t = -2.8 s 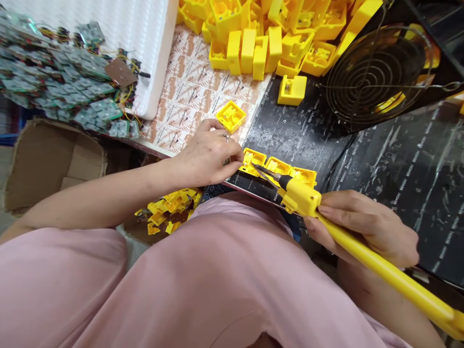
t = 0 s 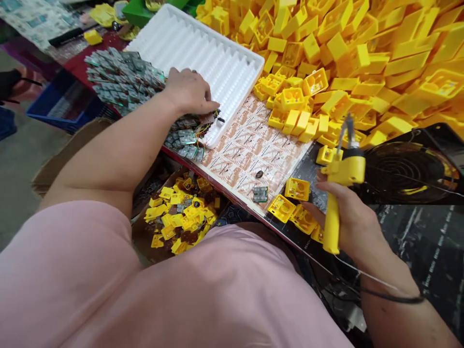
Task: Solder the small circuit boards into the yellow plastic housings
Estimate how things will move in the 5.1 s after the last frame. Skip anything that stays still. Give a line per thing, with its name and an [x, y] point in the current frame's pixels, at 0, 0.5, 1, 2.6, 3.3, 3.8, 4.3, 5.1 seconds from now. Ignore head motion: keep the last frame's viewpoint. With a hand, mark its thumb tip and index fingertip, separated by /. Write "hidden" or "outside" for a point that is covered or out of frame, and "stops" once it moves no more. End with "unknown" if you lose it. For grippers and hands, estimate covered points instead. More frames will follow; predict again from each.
yellow soldering gun: [339, 186] [329, 188] hidden [381, 260] [361, 256] [387, 259] [364, 258] [389, 265]
yellow plastic housing: [297, 189] [297, 189] [303, 198] [312, 199] [312, 199] [312, 199] [312, 199] [306, 197]
yellow plastic housing: [318, 233] [329, 235] [341, 237] stops
left hand: [219, 93]/[205, 102] [269, 156]/[263, 156] [283, 191]/[281, 191] [290, 187]/[283, 191] [285, 191]/[278, 191] [283, 191]/[278, 194] [286, 190]/[279, 191] [287, 189]/[280, 189]

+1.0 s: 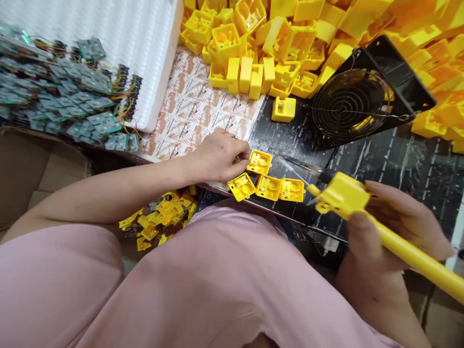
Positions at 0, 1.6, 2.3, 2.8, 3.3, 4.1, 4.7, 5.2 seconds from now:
yellow soldering gun: hidden [329, 201] [313, 202] [334, 198] [317, 202] [336, 203] [314, 202] [333, 198]

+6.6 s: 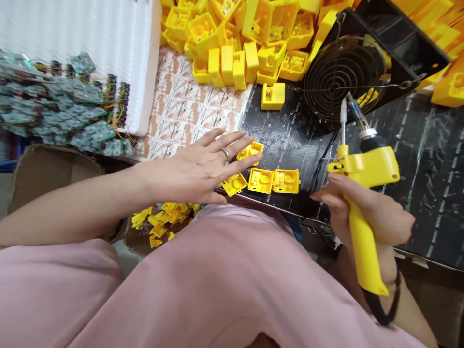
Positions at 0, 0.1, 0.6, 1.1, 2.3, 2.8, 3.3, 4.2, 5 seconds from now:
yellow soldering gun: [359, 186] [325, 172] [307, 174] [302, 171] [295, 159] [265, 158] [287, 174] [333, 209] [314, 198]
yellow plastic housing: [234, 183] [236, 174] [241, 174] hidden hidden hidden hidden hidden hidden
yellow plastic housing: [261, 181] [261, 181] [274, 177] [273, 173] [248, 170] stops
yellow plastic housing: [286, 181] [286, 181] [291, 188] [288, 183] [272, 170] stops
small green circuit board: [82, 64] [82, 64] [82, 64] [82, 64] hidden [205, 135] [214, 141] hidden hidden
left hand: [226, 193]/[257, 151] [233, 189]/[266, 142] [234, 187]/[271, 147] [149, 203]/[175, 177] unknown
right hand: [313, 193]/[320, 176] [283, 194]/[293, 178] [267, 199]/[282, 172] [265, 182]/[273, 165] [260, 181]/[268, 164] [242, 181]/[246, 161] unknown

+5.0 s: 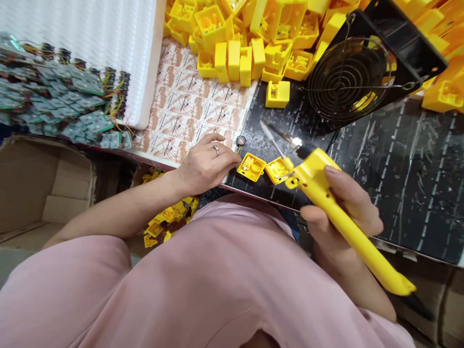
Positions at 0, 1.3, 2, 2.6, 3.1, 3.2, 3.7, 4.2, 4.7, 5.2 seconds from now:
yellow soldering gun: [323, 191] [336, 217] [312, 215] [315, 212] [318, 218] [304, 220] [326, 202] [348, 183] [305, 160] [291, 162]
yellow plastic housing: [278, 170] [278, 170] [278, 170] [278, 170] [278, 170] [278, 170] [278, 170] [278, 170] [281, 173] [266, 175]
left hand: [236, 158]/[238, 162] [243, 152]/[241, 157] [245, 153]/[241, 155] [245, 153]/[241, 155] [240, 163]/[238, 166] [238, 165]/[236, 167] [239, 163]/[235, 166] [239, 163]/[236, 166] [244, 180]/[259, 161] [139, 123]/[126, 122]
right hand: [302, 211]/[325, 171] [329, 218]/[362, 193] [302, 210]/[307, 221] [310, 215]/[313, 220] [302, 219]/[317, 206] [298, 218]/[303, 221] unknown

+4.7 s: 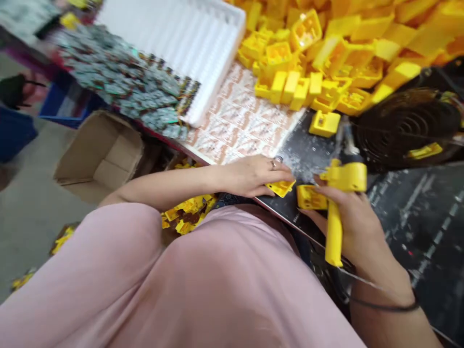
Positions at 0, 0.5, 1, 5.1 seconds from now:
yellow soldering gun: [339, 191] [324, 189] [337, 190] [391, 252]
yellow plastic housing: [310, 197] [294, 195] [298, 190] [280, 184]
small green circuit board: hidden hidden [190, 62] [255, 175]
left hand: [270, 193]/[289, 180] [193, 122]/[183, 119] [198, 21]/[203, 39] [244, 154]/[243, 155]
right hand: [305, 204]/[312, 187] [289, 196]/[302, 177] [290, 199]/[308, 180] [362, 253]/[431, 244]

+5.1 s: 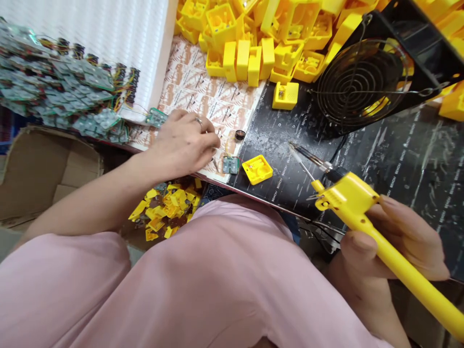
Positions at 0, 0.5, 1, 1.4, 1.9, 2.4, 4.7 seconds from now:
yellow soldering gun: [357, 213] [317, 177] [260, 152] [291, 148] [271, 146] [294, 150] [333, 222]
yellow plastic housing: [257, 169] [257, 169] [244, 163] [265, 167] [257, 168] [263, 166] [261, 174]
small green circuit board: [231, 165] [217, 150] [225, 142] [239, 153] [240, 146] [247, 131] [248, 132]
left hand: [214, 145]/[214, 147] [221, 156]/[206, 148] [220, 172]/[214, 172] [234, 161]/[235, 157] [231, 146]/[243, 142] [240, 162]/[245, 164] [249, 162]/[248, 164]
right hand: [334, 219]/[388, 197] [287, 192]/[294, 174] [238, 176]/[239, 158] [249, 186]/[262, 154] [231, 174]/[240, 150] [240, 183]/[264, 153] [322, 223]/[333, 214]

